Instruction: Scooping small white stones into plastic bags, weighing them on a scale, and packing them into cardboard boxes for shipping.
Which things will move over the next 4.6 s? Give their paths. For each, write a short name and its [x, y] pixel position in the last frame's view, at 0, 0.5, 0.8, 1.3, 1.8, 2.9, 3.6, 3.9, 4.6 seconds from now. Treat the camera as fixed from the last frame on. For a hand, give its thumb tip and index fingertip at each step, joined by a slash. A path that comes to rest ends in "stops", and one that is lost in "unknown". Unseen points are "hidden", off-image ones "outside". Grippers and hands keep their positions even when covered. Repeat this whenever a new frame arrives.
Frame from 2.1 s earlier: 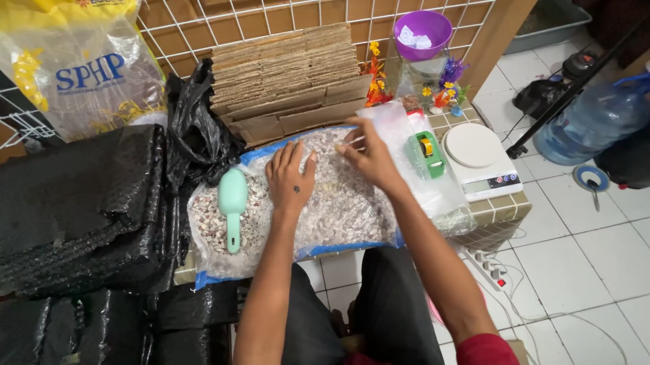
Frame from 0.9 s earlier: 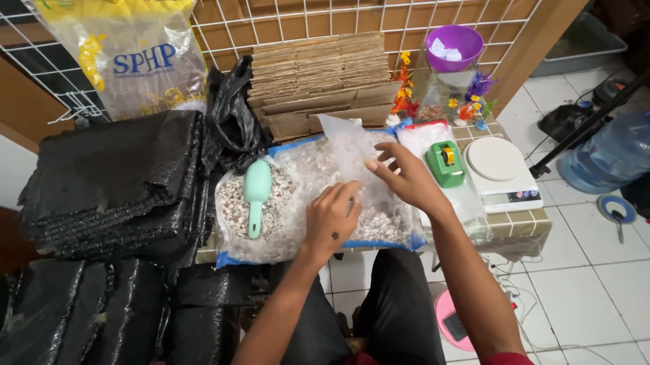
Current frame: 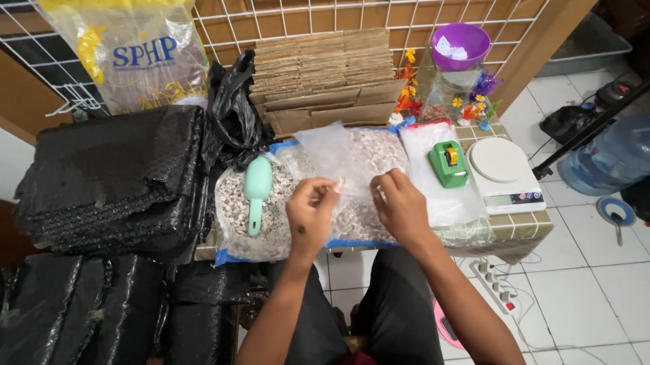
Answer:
small clear plastic bag: [333, 158] [324, 169] [333, 175] [351, 173] [348, 157] [352, 156] [350, 160] [353, 158] [381, 164]
left hand: [337, 189]/[336, 184] [336, 182]/[334, 177] [339, 185]/[338, 185] [352, 202]/[332, 181] [328, 185]/[326, 185] [326, 184]/[332, 185] [338, 182]/[335, 176] [343, 183]/[344, 181] [363, 206]/[364, 196]
right hand: [375, 188]/[373, 187] [369, 183]/[370, 176] [378, 179]/[373, 178] [360, 203]/[377, 188] [373, 183]/[381, 177] [377, 174]/[393, 179] [382, 178]/[385, 171] [394, 170]/[397, 171] [430, 185]/[438, 183]

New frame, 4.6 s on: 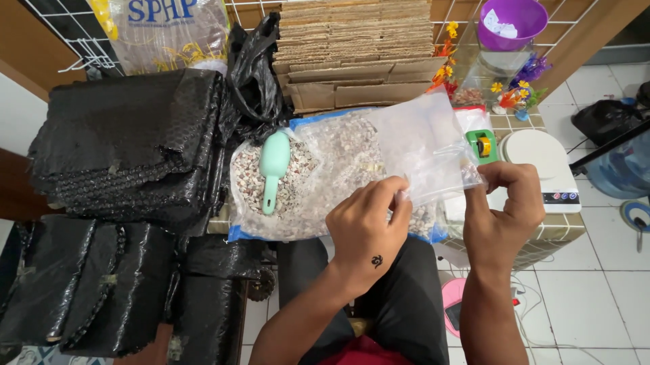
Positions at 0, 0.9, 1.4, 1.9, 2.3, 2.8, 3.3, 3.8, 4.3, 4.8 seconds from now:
small clear plastic bag: [425, 148] [409, 146] [393, 138] [382, 145] [385, 146] [379, 206] [385, 193] [381, 190] [383, 192] [389, 146]
left hand: [396, 193]/[401, 183] [381, 169]/[387, 155] [356, 163]/[364, 150] [354, 165]/[358, 161] [378, 182]/[367, 163] [387, 182]/[382, 178] [377, 157]/[363, 160] [382, 159]/[376, 164] [391, 163]/[389, 155] [365, 149]/[353, 143]
right hand: [472, 176]/[483, 175] [440, 164]/[449, 157] [418, 164]/[414, 153] [407, 171]/[415, 160] [416, 176]/[411, 156] [420, 190]/[405, 184] [421, 184]/[416, 179] [412, 181]/[405, 182] [417, 180]/[410, 179] [431, 156]/[433, 148]

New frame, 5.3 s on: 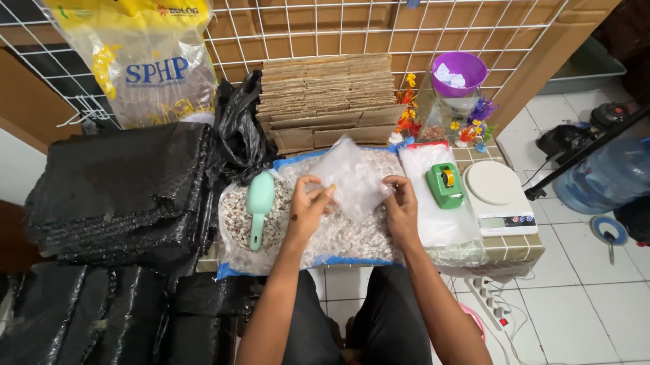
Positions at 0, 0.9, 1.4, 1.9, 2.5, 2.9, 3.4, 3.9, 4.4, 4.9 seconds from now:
small clear plastic bag: [351, 178] [341, 177] [353, 176] [340, 180] [344, 183] [345, 184] [346, 185] [343, 185] [337, 197] [292, 199]
left hand: [332, 188]/[319, 181] [319, 179]/[303, 170] [340, 206]/[339, 197] [319, 200]/[322, 200] [326, 206]/[326, 196] [325, 202]/[328, 199] [332, 205]/[330, 196] [326, 207]/[328, 201] [318, 213]/[319, 207] [277, 216]/[282, 224]
right hand: [383, 191]/[387, 182] [374, 195]/[378, 180] [377, 193]/[382, 186] [367, 197]/[375, 189] [368, 202]/[371, 187] [371, 200]/[380, 195] [370, 200]/[370, 189] [370, 201]/[371, 197] [363, 200]/[368, 192] [318, 214]/[312, 200]

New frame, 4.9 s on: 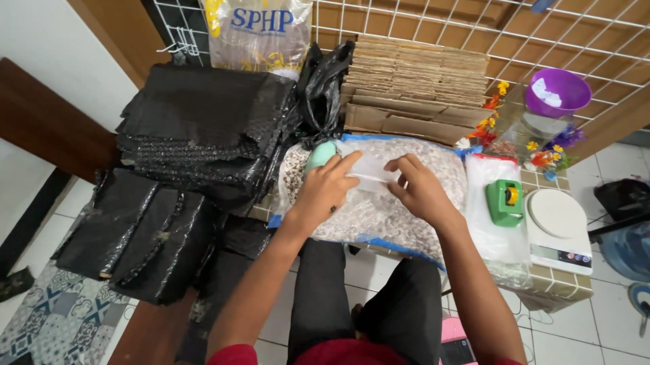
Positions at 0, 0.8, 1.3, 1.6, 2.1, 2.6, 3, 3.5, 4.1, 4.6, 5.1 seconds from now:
small clear plastic bag: [369, 164] [311, 135] [299, 120] [314, 131] [319, 132] [322, 135] [327, 144] stops
mint green plastic scoop: [320, 157] [316, 164] [351, 157] [351, 161] [359, 171] [376, 166] [387, 142] [344, 142] [345, 178] [339, 189] [359, 187]
left hand: [351, 177]/[353, 186] [282, 148]/[298, 130] [273, 137]/[285, 116] [291, 146]/[301, 129] [300, 144]/[305, 130] [308, 145]/[309, 134] [317, 157]/[319, 146] [321, 159]/[321, 143] [314, 154]/[315, 140] stops
right hand: [389, 186]/[388, 170] [312, 189]/[305, 187] [346, 160]/[353, 144] [345, 169]/[354, 155] [362, 175]/[370, 167] [396, 169]/[401, 164] [406, 148]/[414, 139] [343, 155]/[349, 133] [341, 179]/[354, 165] [335, 199]/[347, 190] [362, 201]/[377, 201]

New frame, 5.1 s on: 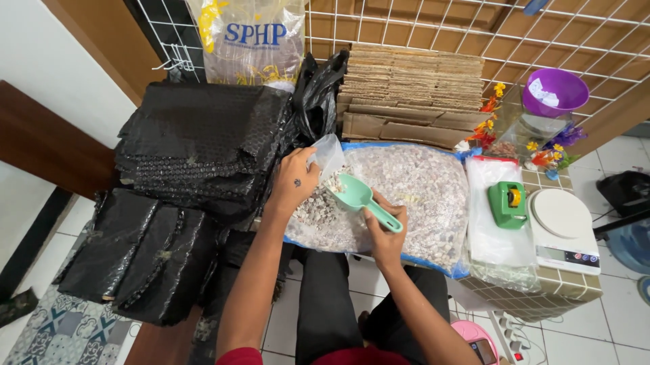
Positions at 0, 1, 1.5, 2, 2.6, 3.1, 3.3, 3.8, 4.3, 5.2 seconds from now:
mint green plastic scoop: [362, 198] [342, 166] [356, 185] [344, 193] [365, 193] [364, 175] [344, 170] [349, 162] [346, 191] [358, 190]
right hand: [365, 212]/[381, 211] [339, 177]/[340, 157] [351, 196]/[357, 178] [341, 201]/[353, 197] [365, 207]/[382, 203] [365, 190]/[384, 182] [346, 185]/[357, 169] [352, 180]/[355, 158] [343, 202]/[351, 186] [358, 203]/[375, 200]

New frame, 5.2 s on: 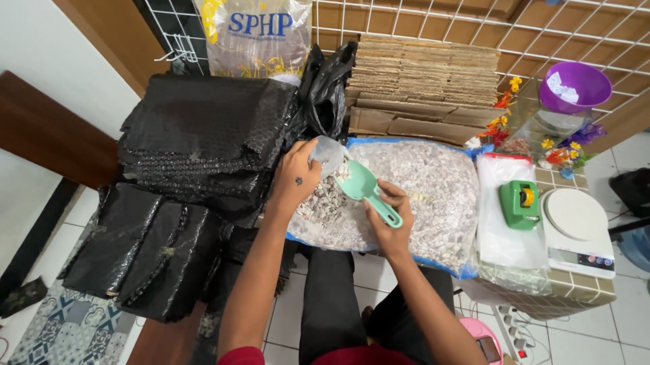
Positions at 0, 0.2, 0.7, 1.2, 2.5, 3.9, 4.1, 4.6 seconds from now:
mint green plastic scoop: [364, 189] [374, 183] [351, 170] [369, 168] [374, 189] [346, 189] [347, 186] [369, 186]
right hand: [364, 202]/[381, 199] [374, 199]/[394, 196] [353, 185]/[355, 172] [368, 179]/[377, 167] [373, 198]/[390, 196] [344, 198]/[351, 187] [341, 196]/[354, 194] [369, 194]/[386, 197]

